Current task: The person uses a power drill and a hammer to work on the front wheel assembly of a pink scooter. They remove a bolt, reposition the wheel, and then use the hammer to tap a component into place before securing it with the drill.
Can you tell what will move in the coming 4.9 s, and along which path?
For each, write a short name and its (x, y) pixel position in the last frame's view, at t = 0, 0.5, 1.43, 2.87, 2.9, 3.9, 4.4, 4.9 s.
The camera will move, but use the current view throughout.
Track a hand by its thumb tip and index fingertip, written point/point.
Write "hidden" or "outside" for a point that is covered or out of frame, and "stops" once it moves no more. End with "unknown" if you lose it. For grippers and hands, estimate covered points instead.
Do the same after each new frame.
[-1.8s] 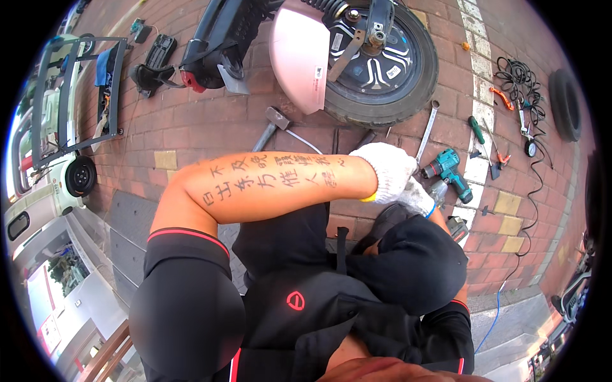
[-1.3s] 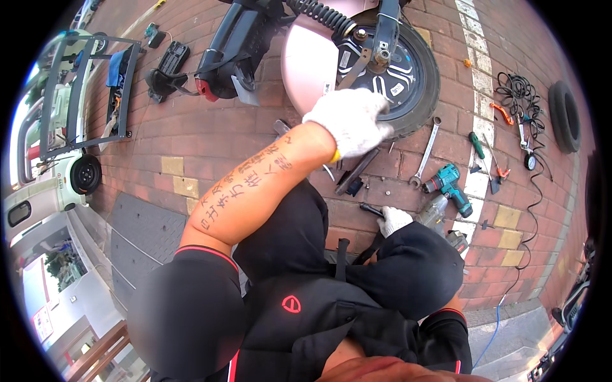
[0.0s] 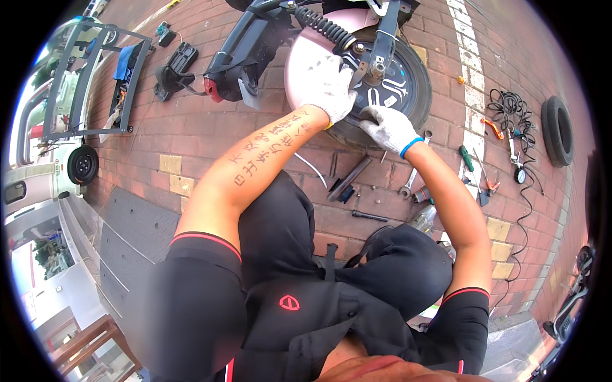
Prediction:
pink and black electric scooter: (316, 43) (318, 38) (319, 39) (309, 36) (311, 35) (327, 45) (334, 39) (343, 40)
left hand: (352, 93)/(346, 70) (351, 82)/(347, 54) (345, 88)/(329, 51) (362, 73)/(359, 72) (361, 74)/(358, 73) (368, 80)/(357, 69) (361, 68)/(348, 62) (358, 63)/(352, 65)
right hand: (364, 122)/(365, 114) (353, 91)/(348, 82) (348, 79)/(349, 78) (368, 57)/(371, 53) (370, 59)/(372, 54) (372, 57)/(375, 55) (372, 57)/(375, 61) (371, 58)/(375, 62)

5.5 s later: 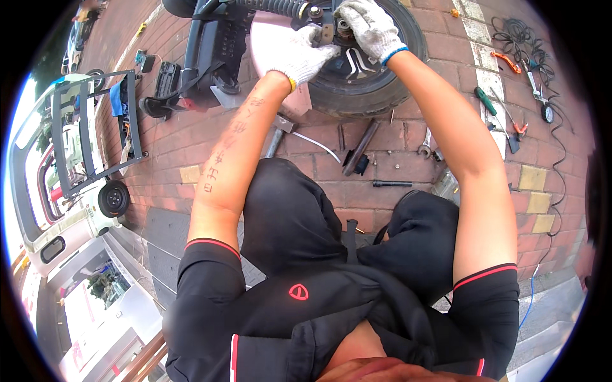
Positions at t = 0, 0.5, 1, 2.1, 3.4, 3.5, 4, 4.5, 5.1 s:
pink and black electric scooter: (277, 19) (277, 16) (278, 14) outside (285, 13) (287, 15) (288, 21) (284, 22) (288, 11)
left hand: (340, 51)/(321, 33) (344, 49)/(319, 29) (341, 45)/(328, 28) (237, 81)/(238, 78) (215, 55)/(193, 56) (217, 57)/(194, 55) (211, 61)/(186, 55) stops
right hand: (344, 10)/(342, 11) (371, 20)/(370, 16) (370, 37)/(366, 28) (370, 48)/(368, 36) (396, 25)/(395, 23) (415, 28)/(413, 27) (423, 153)/(425, 150) (357, 157)/(358, 150) (369, 142)/(369, 142)

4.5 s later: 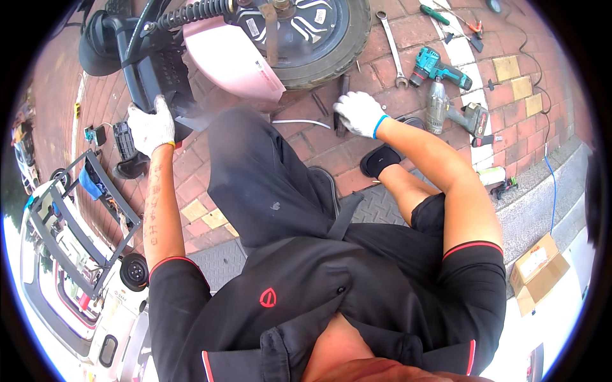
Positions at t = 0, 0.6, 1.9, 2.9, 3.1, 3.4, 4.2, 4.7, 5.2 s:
pink and black electric scooter: (210, 27) (209, 16) outside outside (199, 19) (201, 17) stops
green-handled screwdriver: (432, 13) (432, 13) (460, 25) (460, 29) (425, 13) outside outside outside outside
dark metal tube: (342, 100) (345, 114) (352, 118) stops
left hand: (158, 97)/(131, 107) (157, 100)/(130, 108) (172, 69)/(145, 75) (165, 83)/(138, 91) (157, 101)/(134, 110) (158, 100)/(132, 109) stops
right hand: (342, 116)/(340, 110) (345, 98)/(345, 97) (454, 22)/(464, 24) (443, 25)/(444, 28) (413, 15)/(420, 16) (323, 4)/outside outside outside outside

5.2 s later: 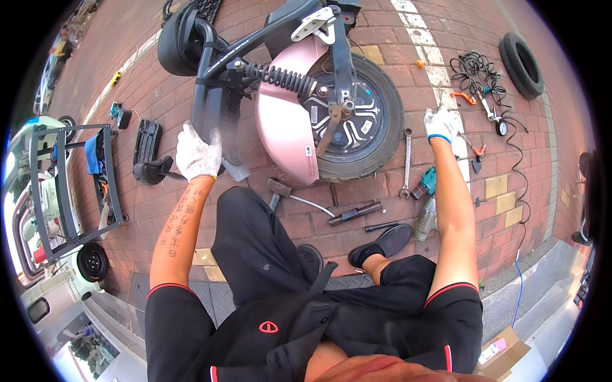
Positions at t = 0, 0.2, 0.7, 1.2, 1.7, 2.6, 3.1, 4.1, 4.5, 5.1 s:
pink and black electric scooter: (282, 78) (280, 79) (283, 79) (284, 80) (282, 81) (282, 89) (280, 85) (277, 84) (278, 81) (265, 87)
green-handled screwdriver: (433, 113) (436, 129) stops
right hand: (434, 109)/(445, 102) (379, 73)/(381, 70) (351, 75)/(352, 78) (366, 73)/(369, 79) (334, 105)/(348, 106) (341, 95)/(347, 95) (362, 87)/(361, 87) (341, 117)/(343, 86) (341, 117)/(344, 86) (350, 175)/(349, 158)

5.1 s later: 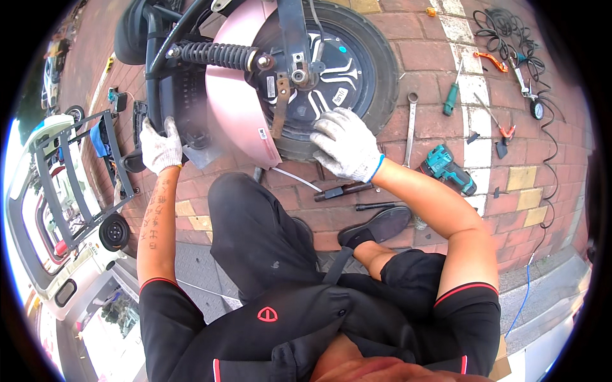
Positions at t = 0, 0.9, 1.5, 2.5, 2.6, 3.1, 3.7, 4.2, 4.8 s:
pink and black electric scooter: (229, 57) (233, 56) (237, 50) (230, 54) (230, 53) (230, 57) (231, 64) (248, 66) outside
left hand: (169, 118)/(146, 119) (171, 115)/(148, 116) (173, 117)/(150, 117) (170, 118)/(145, 117) (169, 118)/(145, 117) (170, 119)/(146, 119) (173, 122)/(148, 119) (185, 124)/(159, 121) (205, 178)/(201, 167)
right hand: (323, 155)/(317, 137) (388, 89)/(408, 90) (389, 57)/(395, 58) (384, 63)/(375, 66) (383, 63)/(374, 66) (384, 63)/(398, 71) (394, 72)/(404, 76) (406, 82)/(410, 84) (417, 263)/(424, 260)

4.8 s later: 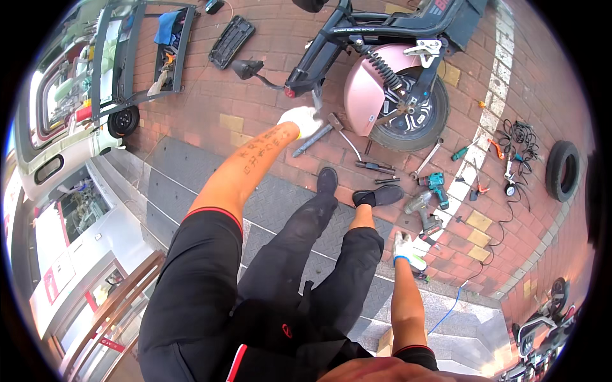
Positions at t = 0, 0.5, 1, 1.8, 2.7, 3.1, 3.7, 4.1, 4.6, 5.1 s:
pink and black electric scooter: (382, 57) (382, 57) (382, 57) (382, 57) (382, 57) (382, 57) (382, 57) (382, 57) (363, 37) (366, 38)
left hand: (319, 121)/(310, 111) (277, 162)/(272, 157) (241, 90)/(246, 91) (185, 91)/(189, 91) (189, 14)/(194, 17) (198, 0)/(201, 3) outside outside outside outside
right hand: (399, 231)/(402, 233) (397, 273)/(395, 273) (322, 236)/(324, 236) (219, 227)/(219, 227) (228, 124)/(230, 126) (250, 91)/(252, 95) (260, 88)/(258, 97) (252, 92)/(257, 102) (250, 87)/(256, 101) (251, 93)/(255, 99)

